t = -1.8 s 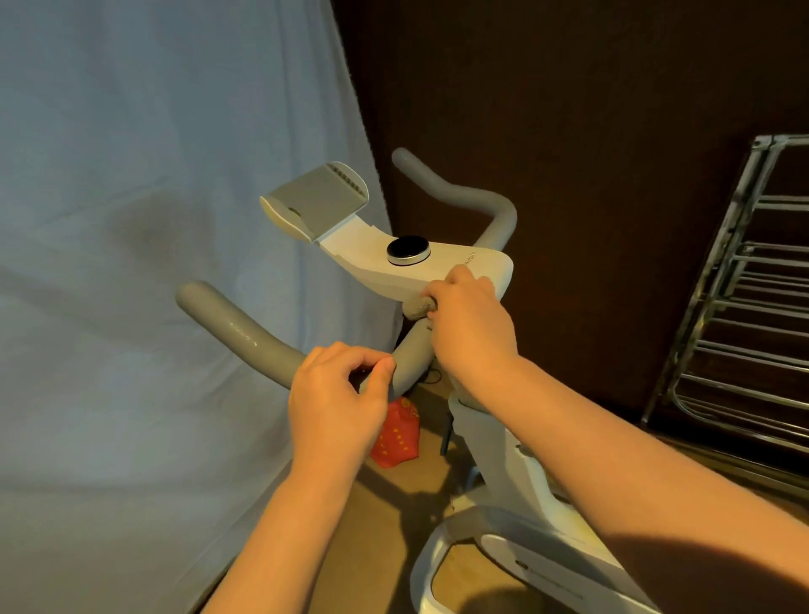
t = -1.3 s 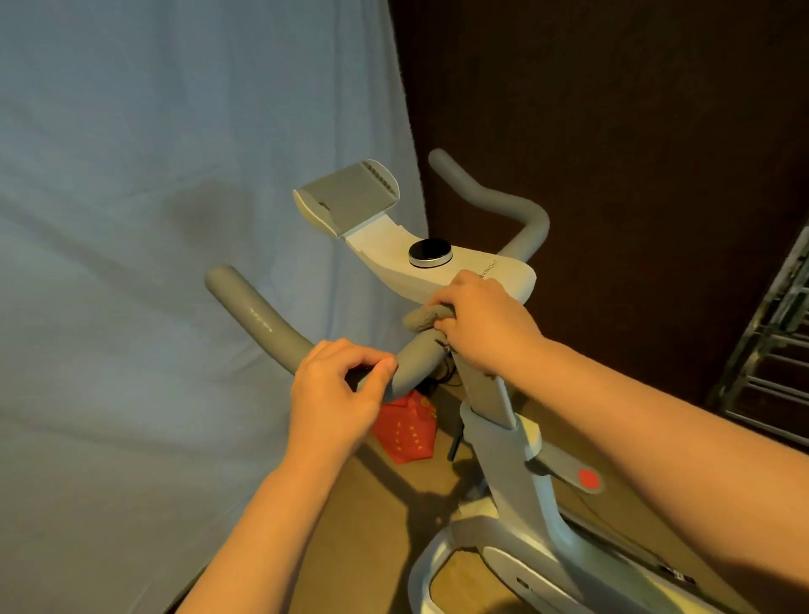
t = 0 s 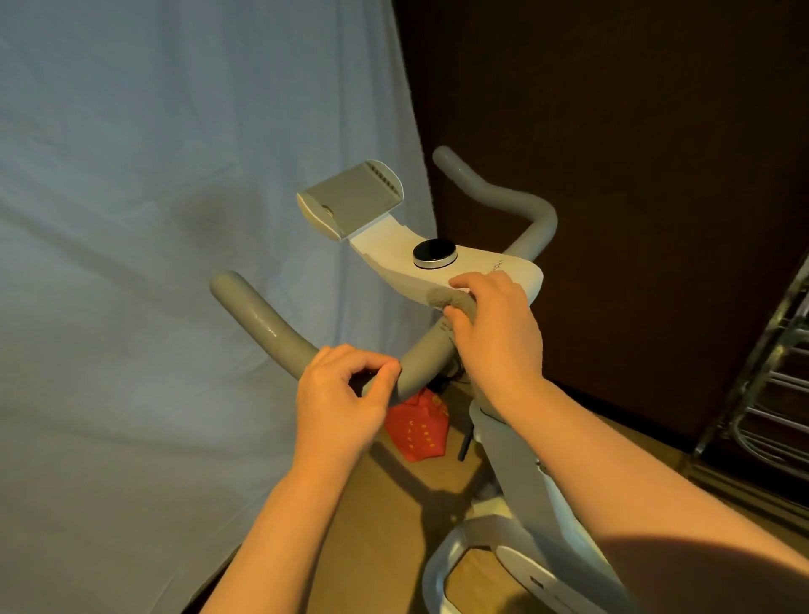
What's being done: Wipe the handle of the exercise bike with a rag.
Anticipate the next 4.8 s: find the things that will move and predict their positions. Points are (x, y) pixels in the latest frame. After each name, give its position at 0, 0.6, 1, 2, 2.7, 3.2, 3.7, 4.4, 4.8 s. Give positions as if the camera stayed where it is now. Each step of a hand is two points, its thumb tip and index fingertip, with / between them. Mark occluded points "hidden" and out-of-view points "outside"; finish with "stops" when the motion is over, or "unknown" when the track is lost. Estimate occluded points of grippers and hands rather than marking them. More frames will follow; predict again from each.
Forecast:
gray rag: (458, 301) (468, 328) (451, 340) (414, 332) (398, 339) (376, 357) (377, 366) (441, 352) (449, 310)
left hand: (394, 363)/(399, 371) (394, 363)/(399, 371) (394, 367)/(400, 371) (391, 366)/(398, 367) (356, 375)/(359, 379) (353, 378)/(356, 376) (367, 375)/(368, 376) (379, 373)/(385, 375) (389, 368)/(399, 371)
right hand: (449, 300)/(451, 278) (462, 331)/(467, 308) (440, 336)/(444, 311) (425, 331)/(421, 309) (397, 334)/(398, 326) (377, 358)/(380, 355) (369, 362)/(367, 337) (437, 352)/(451, 325) (444, 313)/(451, 284)

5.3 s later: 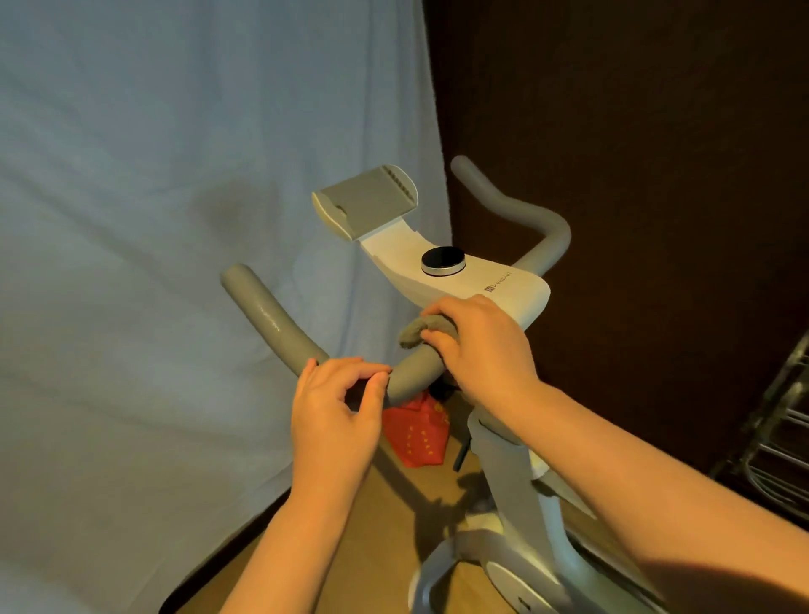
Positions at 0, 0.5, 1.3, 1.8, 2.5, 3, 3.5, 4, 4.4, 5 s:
gray rag: (431, 327) (424, 331) (455, 307) (426, 335) (451, 313) (431, 353) (441, 342) (428, 354) (455, 333) (445, 325)
right hand: (424, 326)/(424, 315) (418, 332)/(412, 319) (447, 302)/(447, 287) (421, 337)/(416, 319) (447, 311)/(445, 292) (419, 358)/(417, 334) (424, 337)/(429, 318) (411, 349)/(418, 329) (440, 329)/(451, 307) (435, 324)/(442, 302)

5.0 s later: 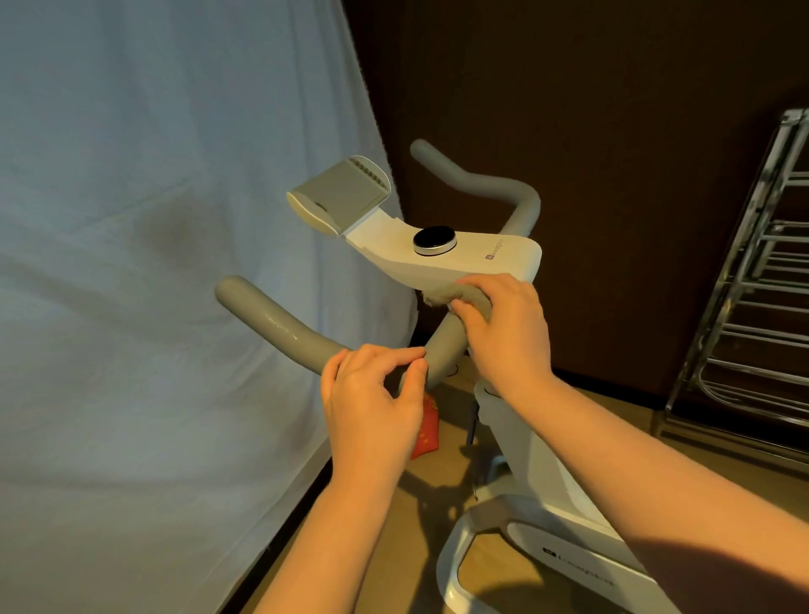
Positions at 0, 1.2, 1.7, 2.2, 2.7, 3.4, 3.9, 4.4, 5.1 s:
gray rag: (464, 296) (454, 301) (454, 305) (445, 331) (465, 296) (492, 291) (478, 300) (452, 301) (426, 343)
left hand: (423, 356)/(429, 349) (425, 356)/(432, 349) (425, 358)/(432, 351) (425, 354)/(433, 351) (424, 354)/(432, 350) (424, 357)/(432, 353) (424, 357)/(432, 355) (425, 359)/(430, 353) (394, 371)/(394, 364)
right hand: (455, 297)/(455, 275) (445, 298)/(443, 280) (446, 304)/(444, 285) (432, 332)/(427, 312) (453, 296)/(453, 276) (493, 293)/(494, 275) (481, 304)/(479, 274) (467, 305)/(445, 283) (418, 345)/(407, 331)

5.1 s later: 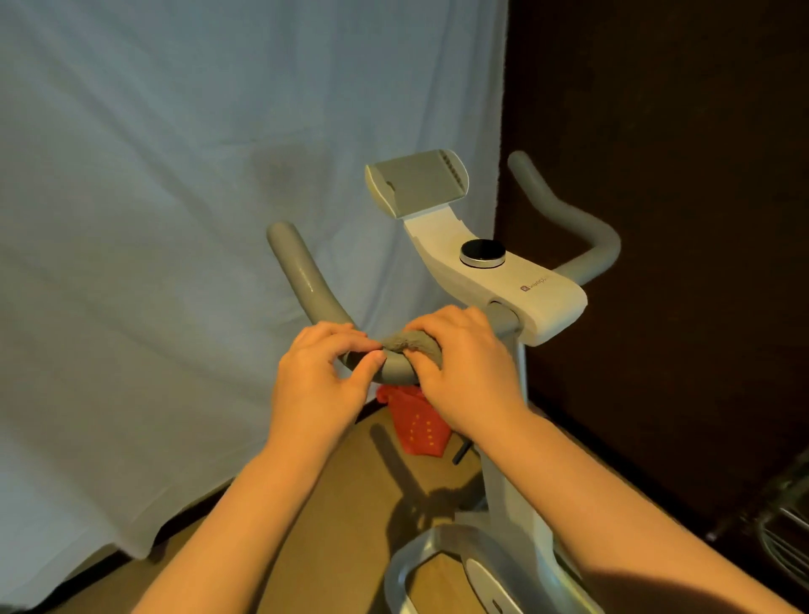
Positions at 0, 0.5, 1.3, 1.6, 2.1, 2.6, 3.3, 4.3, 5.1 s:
gray rag: (417, 343) (401, 338) (487, 308) (524, 316) (470, 341) (409, 345) (362, 332) (438, 318) (486, 343)
left hand: (378, 355)/(379, 350) (379, 356)/(382, 347) (409, 361)/(413, 356) (410, 358)/(412, 357) (397, 361)/(406, 354) (362, 354)/(362, 335) (328, 363)/(340, 325) (392, 371)/(387, 345) (394, 373)/(401, 354)
right hand: (408, 341)/(405, 325) (390, 335)/(385, 331) (477, 307)/(484, 287) (525, 319)/(535, 309) (464, 339)/(477, 319) (397, 341)/(401, 322) (359, 338)/(346, 308) (443, 326)/(429, 299) (485, 347)/(511, 325)

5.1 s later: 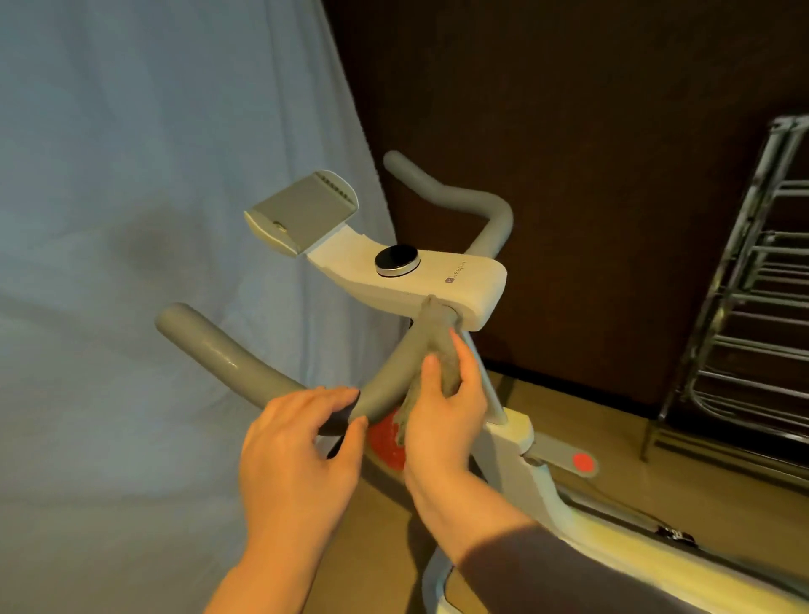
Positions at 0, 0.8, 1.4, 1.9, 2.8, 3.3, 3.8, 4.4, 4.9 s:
gray rag: (436, 348) (439, 340) (353, 393) (319, 397) (257, 380) (249, 385) (247, 369) (230, 353) (198, 332)
left hand: (361, 419)/(359, 396) (356, 421)/(358, 393) (345, 428)/(331, 398) (311, 447)/(284, 394) (258, 405)/(241, 379) (246, 395)/(229, 373) (235, 381)/(205, 355) (243, 383)/(196, 351) (240, 371)/(181, 337)
right hand: (437, 352)/(452, 321) (437, 347)/(452, 317) (353, 401)/(348, 370) (323, 411)/(305, 388) (259, 388)/(249, 376) (252, 395)/(242, 384) (234, 381)/(218, 354) (231, 362)/(207, 343) (200, 337)/(183, 329)

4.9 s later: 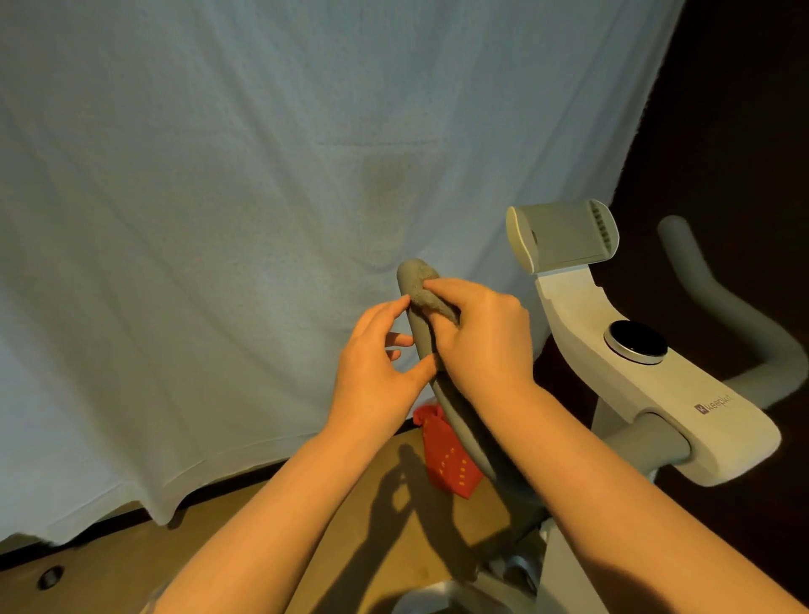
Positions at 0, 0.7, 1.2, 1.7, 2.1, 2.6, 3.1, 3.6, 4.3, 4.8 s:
gray rag: (432, 300) (410, 269) (432, 274) (458, 335) (453, 326) (436, 347) (491, 415) (539, 435) (608, 442) (633, 452)
left hand: (441, 355)/(414, 294) (418, 321)/(403, 281) (436, 342)/(408, 298) (427, 358)/(415, 307) (442, 386)/(428, 338) (406, 356)/(420, 344) (460, 400)/(471, 383) (525, 478)/(520, 423) (542, 481)/(547, 449) (534, 478)/(548, 453)
right hand: (431, 306)/(422, 290) (413, 284)/(405, 276) (437, 279)/(421, 264) (451, 325)/(438, 310) (448, 320)/(445, 293) (431, 361)/(412, 339) (485, 425)/(476, 395) (543, 451)/(542, 426) (603, 450)/(598, 417) (628, 461)/(643, 413)

